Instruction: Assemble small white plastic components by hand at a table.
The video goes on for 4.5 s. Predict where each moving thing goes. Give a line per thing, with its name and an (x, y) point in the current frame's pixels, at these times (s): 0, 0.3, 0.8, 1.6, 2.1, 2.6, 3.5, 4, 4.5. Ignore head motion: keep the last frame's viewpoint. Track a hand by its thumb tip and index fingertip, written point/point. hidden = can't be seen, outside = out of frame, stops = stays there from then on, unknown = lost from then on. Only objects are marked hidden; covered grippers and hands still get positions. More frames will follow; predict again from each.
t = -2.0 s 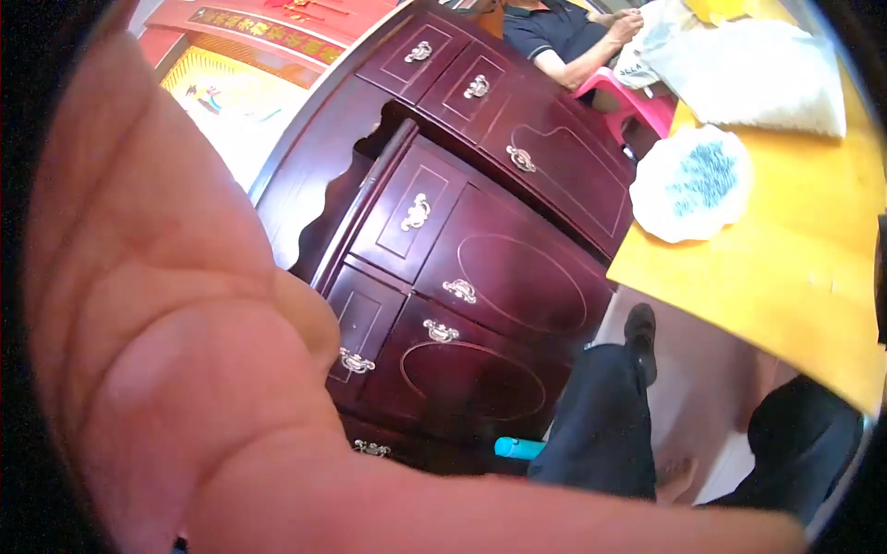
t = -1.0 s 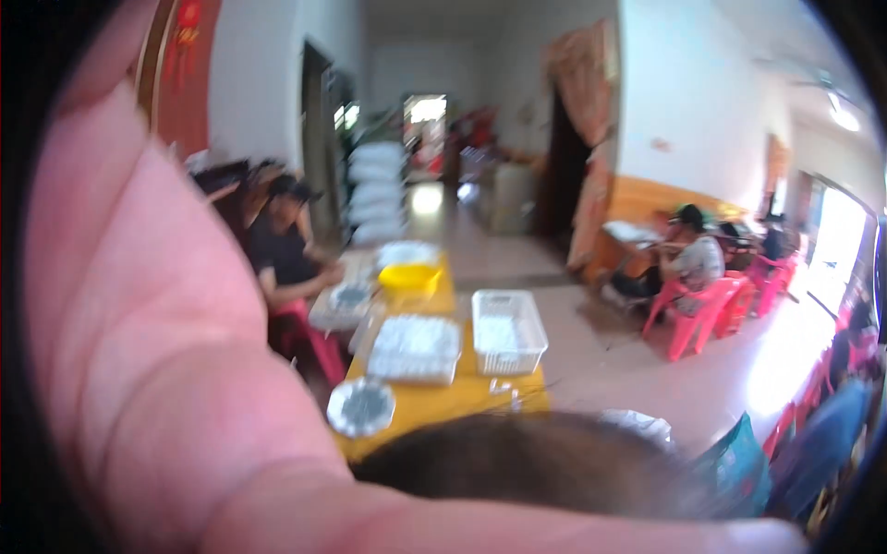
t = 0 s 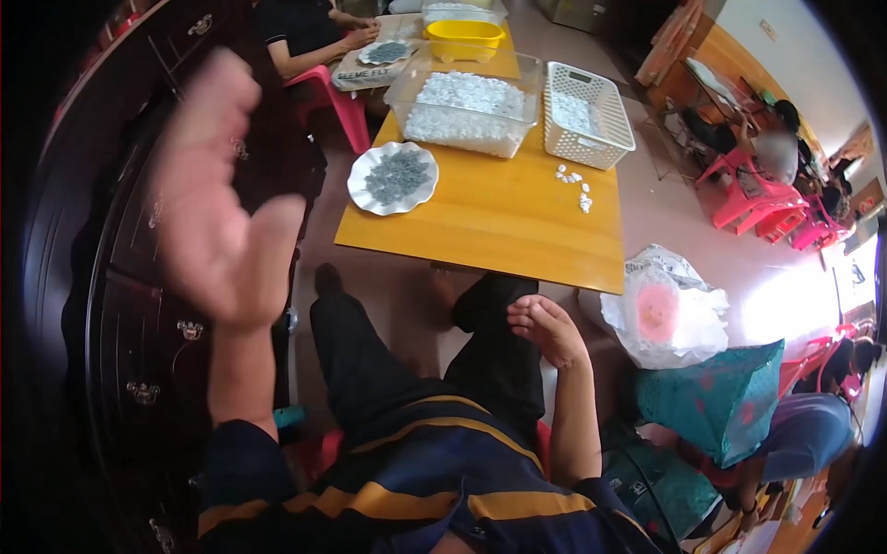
left hand: (302, 179)/(264, 109) (381, 264)/(383, 268) (399, 241)/(402, 240) (408, 253)/(413, 253) (404, 256)/(410, 261) (448, 249)/(449, 239) (421, 252)/(422, 250) (424, 252)/(427, 248) (445, 250)/(448, 248)
right hand: (539, 307)/(525, 303) (560, 274)/(544, 277) (546, 262)/(540, 259) (568, 272)/(559, 268) (567, 274)/(559, 269) (512, 295)/(501, 302) (579, 213)/(583, 212) (593, 209)/(601, 209) (548, 205)/(557, 195)

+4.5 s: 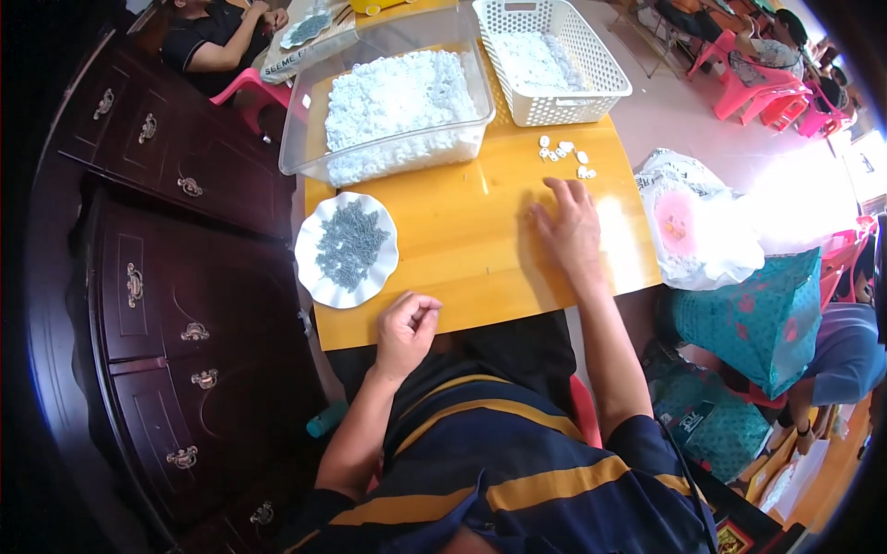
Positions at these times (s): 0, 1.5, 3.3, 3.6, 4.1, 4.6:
tiny metal spring: hidden hidden hidden (472, 267) (456, 269) (449, 281)
left hand: (434, 311)/(435, 309) (537, 304)/(540, 303) (472, 268)/(475, 264) (466, 250)/(468, 246) (451, 262)/(451, 256) (447, 271)/(446, 265)
right hand: (537, 206)/(545, 189) (611, 198)/(613, 187) (514, 202)/(513, 200) (494, 199)/(499, 195) (515, 205)/(514, 193) (493, 217)/(499, 212)

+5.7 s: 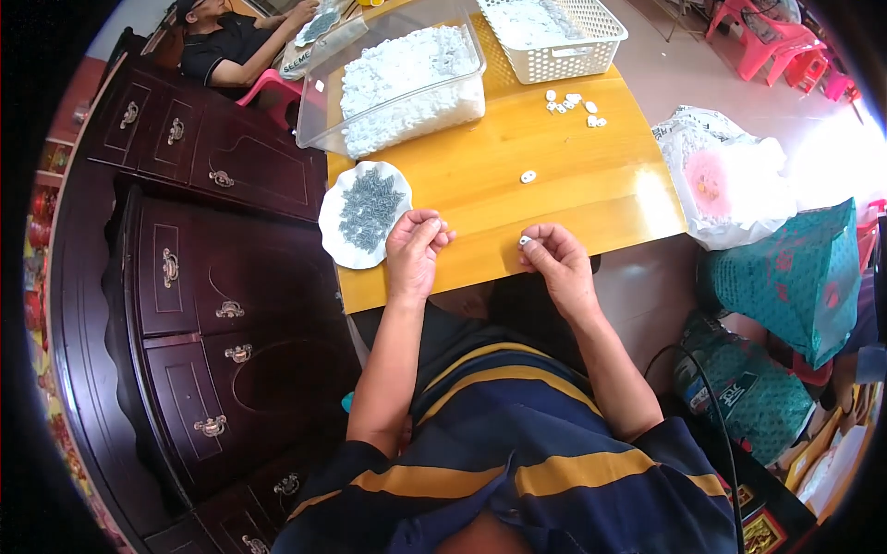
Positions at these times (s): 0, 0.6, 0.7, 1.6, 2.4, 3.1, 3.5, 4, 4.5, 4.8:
small white plastic clip piece: (525, 241) (523, 254) (521, 255) (516, 258) (514, 259) (514, 258) (511, 260) (534, 246) stops
tiny metal spring: (445, 226) (478, 262) (494, 267) (510, 262) (505, 261) (505, 261) hidden hidden hidden hidden
left hand: (435, 222)/(434, 216) (472, 262)/(471, 255) (487, 265)/(485, 260) (509, 260)/(503, 261) (504, 261)/(502, 260) (503, 261)/(501, 259) (505, 263)/(502, 259) (451, 234)/(449, 227) (497, 168)/(493, 169) (497, 147)/(497, 142)
right hand: (528, 243)/(526, 237) (526, 254)/(525, 252) (524, 256)/(523, 254) (520, 260)/(520, 259) (518, 259)/(518, 258) (517, 260)/(518, 259) (514, 263)/(517, 261) (537, 246)/(540, 244) (531, 251)/(533, 250) (531, 251)/(533, 248)

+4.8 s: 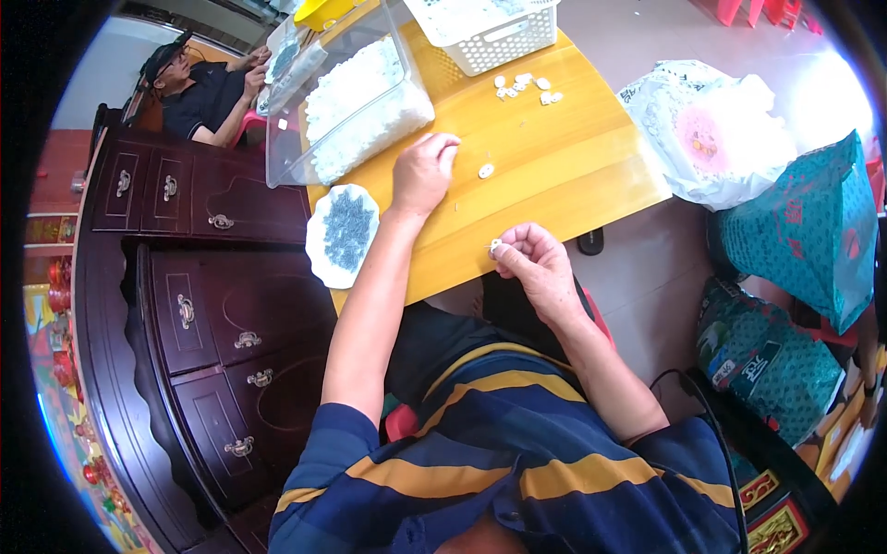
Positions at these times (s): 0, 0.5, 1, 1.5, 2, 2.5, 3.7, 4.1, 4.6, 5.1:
small white plastic clip piece: (495, 245) (502, 239) (513, 233) (511, 232) (508, 237) (515, 227) (514, 225) (517, 231) stops
oval white plastic piece: (486, 170) (486, 170) (486, 170) hidden hidden hidden (501, 220) (504, 221) hidden hidden
left hand: (454, 146)/(454, 141) (460, 204)/(459, 201) (467, 174)/(463, 173) (501, 178)/(499, 182) (519, 130)/(511, 133) (484, 163)/(479, 154) (502, 225)/(503, 212) (504, 228)/(507, 214) (494, 177)/(496, 168) (492, 142)/(497, 132)
right hand: (497, 247)/(501, 244) (504, 240)/(506, 239) (514, 233)/(517, 231) (514, 232)/(516, 230) (512, 239)/(513, 238) (519, 227)/(521, 223) (519, 225)/(518, 219) (519, 229)/(518, 225) stops

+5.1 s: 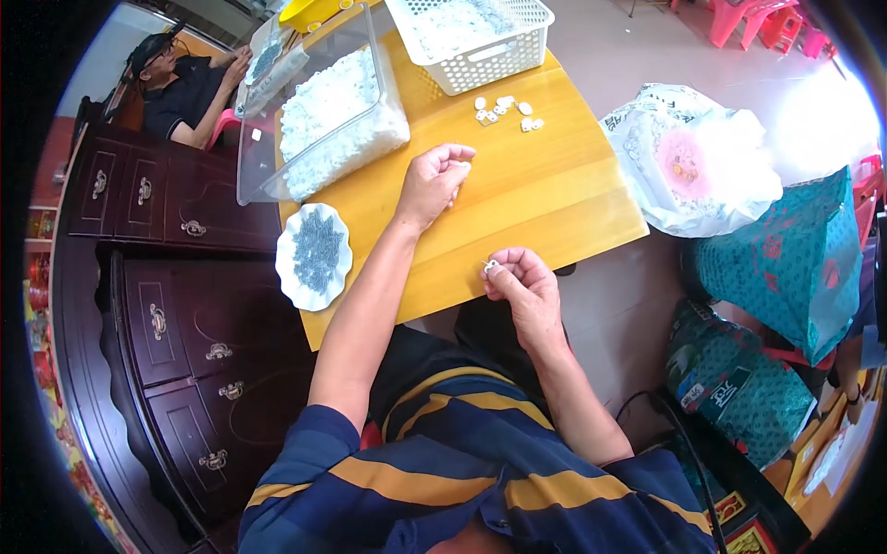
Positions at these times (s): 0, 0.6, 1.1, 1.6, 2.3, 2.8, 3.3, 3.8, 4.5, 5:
oval white plastic piece: hidden hidden hidden hidden (419, 199) hidden hidden hidden hidden (448, 205)
left hand: (467, 168)/(473, 157) (428, 176)/(430, 160) (433, 188)/(438, 165) (430, 209)/(441, 181) (421, 204)/(420, 191) (439, 198)/(444, 185) (474, 148)/(474, 143) (474, 157)/(477, 154) (488, 146)/(492, 138) (457, 204)/(462, 196)

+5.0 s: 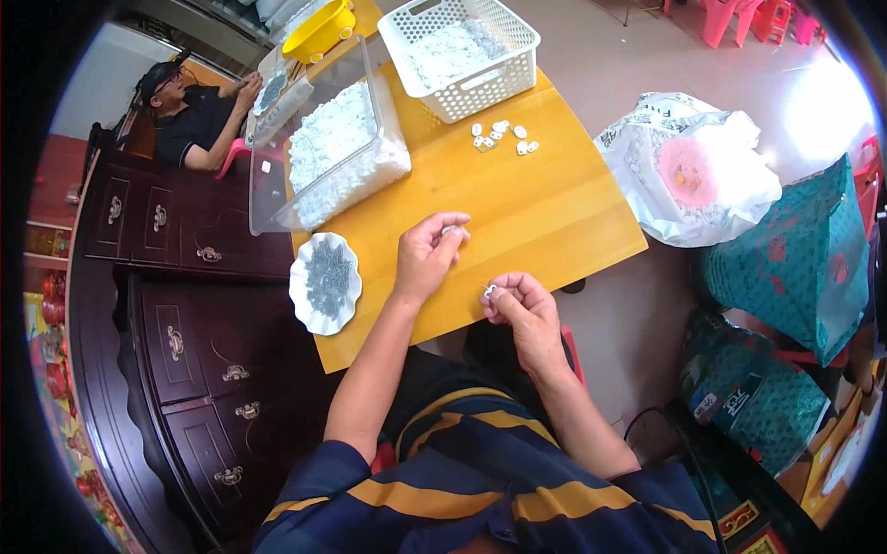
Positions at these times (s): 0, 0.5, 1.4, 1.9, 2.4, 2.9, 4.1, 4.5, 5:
small white plastic clip piece: (491, 291) (494, 287) (495, 287) (487, 296) (482, 298) stops
oval white plastic piece: (450, 231) (457, 249) (470, 286) (467, 286) (470, 288) (468, 288) (471, 291) (469, 294) (479, 290)
left hand: (459, 230)/(464, 222) (458, 277)/(463, 267) (474, 293)/(476, 275) (473, 300)/(474, 277) (476, 302)/(478, 279) (474, 302)/(477, 277) (478, 303)/(481, 282) (474, 312)/(478, 287) (493, 319)/(492, 273)
right hand: (497, 290)/(493, 286) (502, 285)/(500, 282) (503, 286)/(501, 281) (493, 293)/(491, 287) (490, 293)/(487, 289) (489, 295)/(485, 291) (487, 294)/(485, 292) (479, 302)/(475, 295) (489, 291)/(482, 291)

